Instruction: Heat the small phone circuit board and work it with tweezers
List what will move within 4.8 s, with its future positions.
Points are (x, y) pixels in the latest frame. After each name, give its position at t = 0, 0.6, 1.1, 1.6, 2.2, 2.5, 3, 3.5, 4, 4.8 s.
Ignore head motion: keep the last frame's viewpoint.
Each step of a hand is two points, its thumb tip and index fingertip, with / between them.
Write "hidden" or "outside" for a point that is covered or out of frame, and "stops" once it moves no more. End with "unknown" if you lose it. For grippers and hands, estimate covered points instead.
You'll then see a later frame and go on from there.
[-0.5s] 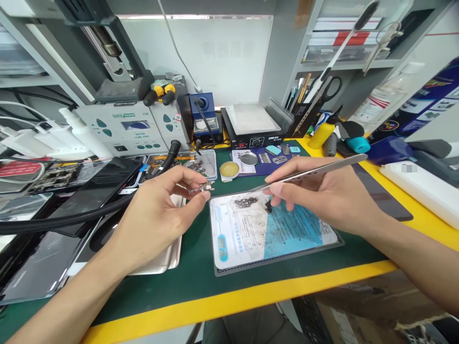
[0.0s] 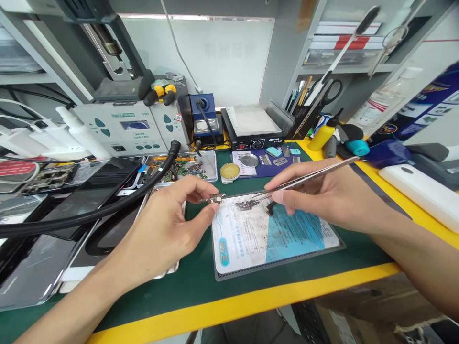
metal tweezers: (293, 183) (305, 171) (317, 160) (320, 161) (310, 199) (310, 203) (315, 222) (318, 230) (324, 222) (332, 219)
small phone circuit board: (213, 199) (235, 224) (238, 224) (238, 223) (239, 221) stops
left hand: (218, 205)/(216, 197) (236, 230)/(239, 221) (236, 229)/(240, 221) (240, 231)/(242, 217) (234, 227)/(237, 221) (233, 226)/(237, 221) (233, 228)/(239, 223) (237, 228)/(238, 216) (244, 228)/(241, 215) (240, 230)/(244, 218)
right hand: (272, 199)/(269, 194) (279, 188)/(279, 185) (281, 173)/(281, 171) (283, 174)/(281, 172) (273, 215)/(266, 213) (273, 216)/(267, 217) (274, 228)/(263, 224) (275, 227)/(267, 226) (275, 221)/(268, 222) (283, 219)/(276, 220)

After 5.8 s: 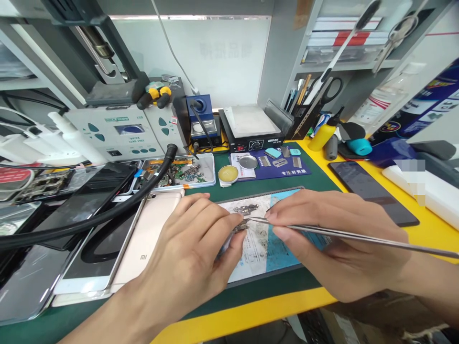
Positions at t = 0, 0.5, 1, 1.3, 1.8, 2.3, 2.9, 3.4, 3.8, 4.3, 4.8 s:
metal tweezers: (341, 234) (343, 231) (345, 236) (342, 233) (310, 186) (295, 185) (287, 188) (287, 190) (288, 191) (315, 181) (327, 204)
small phone circuit board: (241, 226) (243, 223) (241, 220) (236, 220) (241, 221) (244, 227) (245, 225) (245, 225) (243, 225) (234, 220) (231, 220)
left hand: (237, 235)/(244, 224) (235, 232)/(245, 222) (233, 229)/(241, 217) (233, 227)/(238, 216) (233, 229)/(241, 215) (238, 234)/(246, 221) (240, 232)/(248, 220) (240, 232)/(248, 219) (243, 234)/(251, 222) (236, 227)/(240, 217) (234, 226)/(236, 212)
right hand: (283, 231)/(277, 233) (284, 231)/(273, 229) (283, 230)/(273, 229) (281, 231)/(272, 225) (286, 205)/(277, 202) (284, 187)/(277, 194) (276, 191)/(268, 205) (277, 193)/(269, 205) (280, 194)/(271, 195) (286, 196)/(276, 188) (275, 217)/(267, 203)

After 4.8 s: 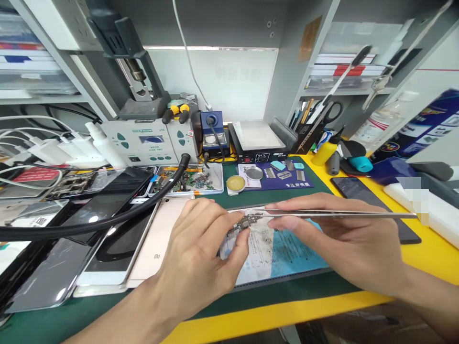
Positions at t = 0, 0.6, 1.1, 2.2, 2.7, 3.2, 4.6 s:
metal tweezers: (326, 214) (329, 241) (337, 243) (316, 250) (330, 233) (327, 220) (329, 249)
small phone circuit board: (240, 225) (249, 221) (239, 220) (248, 225) (239, 224) (240, 224) (234, 217)
left hand: (243, 231)/(246, 218) (243, 231)/(246, 221) (238, 225)/(238, 214) (242, 234)/(248, 221) (239, 228)/(243, 215) (243, 230)/(245, 218) (235, 224)/(241, 212)
right hand: (281, 224)/(274, 211) (281, 227)/(270, 222) (285, 226)/(273, 221) (276, 240)/(260, 235) (282, 234)/(271, 223) (283, 226)/(272, 220) (284, 234)/(266, 231)

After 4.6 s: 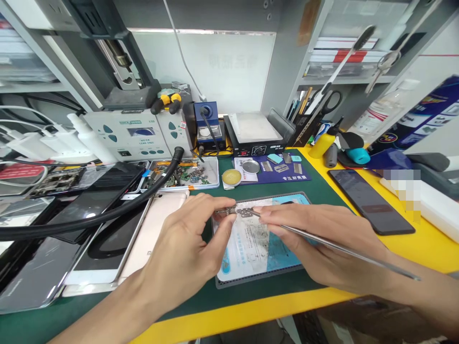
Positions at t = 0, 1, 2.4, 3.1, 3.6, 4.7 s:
metal tweezers: (326, 243) (325, 198) (326, 199) (328, 197) (332, 203) (332, 234)
small phone circuit board: (229, 211) (231, 214) (233, 213) (234, 213) (236, 215) (237, 220)
left hand: (230, 218)/(236, 206) (230, 222)/(238, 208) (242, 220)/(242, 208) (239, 223)/(243, 208) (240, 224)/(243, 210) (233, 228)/(249, 210)
right hand: (280, 228)/(262, 225) (282, 210)/(275, 211) (282, 208)/(281, 222) (284, 206)/(284, 226) (285, 215)/(276, 212) (280, 237)/(270, 229)

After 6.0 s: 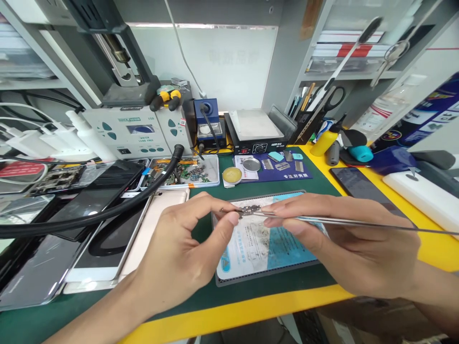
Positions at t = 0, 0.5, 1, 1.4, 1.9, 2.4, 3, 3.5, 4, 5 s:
metal tweezers: (339, 222) (342, 216) (340, 212) (338, 233) (338, 246) (338, 238) (337, 207) (338, 240) (332, 219) (293, 198)
small phone circuit board: (234, 213) (236, 215) (234, 214) (232, 212) (234, 212) (238, 214) (241, 218) (245, 222) (249, 223) (248, 229)
left hand: (232, 219)/(238, 217) (231, 217)/(240, 218) (231, 220)/(239, 212) (231, 220)/(240, 211) (227, 215)/(235, 210) (232, 215)/(237, 215) (233, 219)/(242, 217) (233, 228)/(249, 220) (237, 230)/(248, 212) (248, 239)/(248, 213)
right hand: (284, 228)/(274, 220) (287, 231)/(277, 216) (288, 226)/(278, 214) (287, 233)/(275, 228) (293, 232)/(274, 231) (289, 235)/(275, 229) (284, 226)/(276, 213) (281, 242)/(266, 232) (284, 235)/(272, 228) (278, 207)/(268, 214)

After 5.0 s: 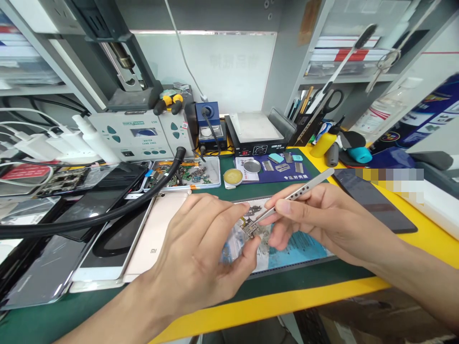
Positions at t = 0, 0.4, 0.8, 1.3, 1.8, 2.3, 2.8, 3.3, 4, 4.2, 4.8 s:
metal tweezers: (293, 198) (292, 198) (293, 196) (293, 196) (294, 194) (298, 190) (298, 195) (302, 200) stops
left hand: (249, 238)/(249, 213) (249, 238)/(251, 213) (248, 238)/(249, 214) (249, 239)/(248, 213) (248, 238)/(247, 212) (246, 236)/(244, 212) (249, 238)/(249, 215) (251, 237)/(249, 216) (249, 237)/(253, 225) stops
right hand: (278, 207)/(269, 214) (278, 205)/(270, 215) (279, 203)/(272, 215) (278, 199)/(272, 213) (280, 199)/(276, 213) (288, 193)/(279, 200) (286, 201)/(279, 208) (284, 212)/(272, 213) (280, 215)/(268, 216) (282, 212)/(270, 213) (281, 216)/(269, 218)

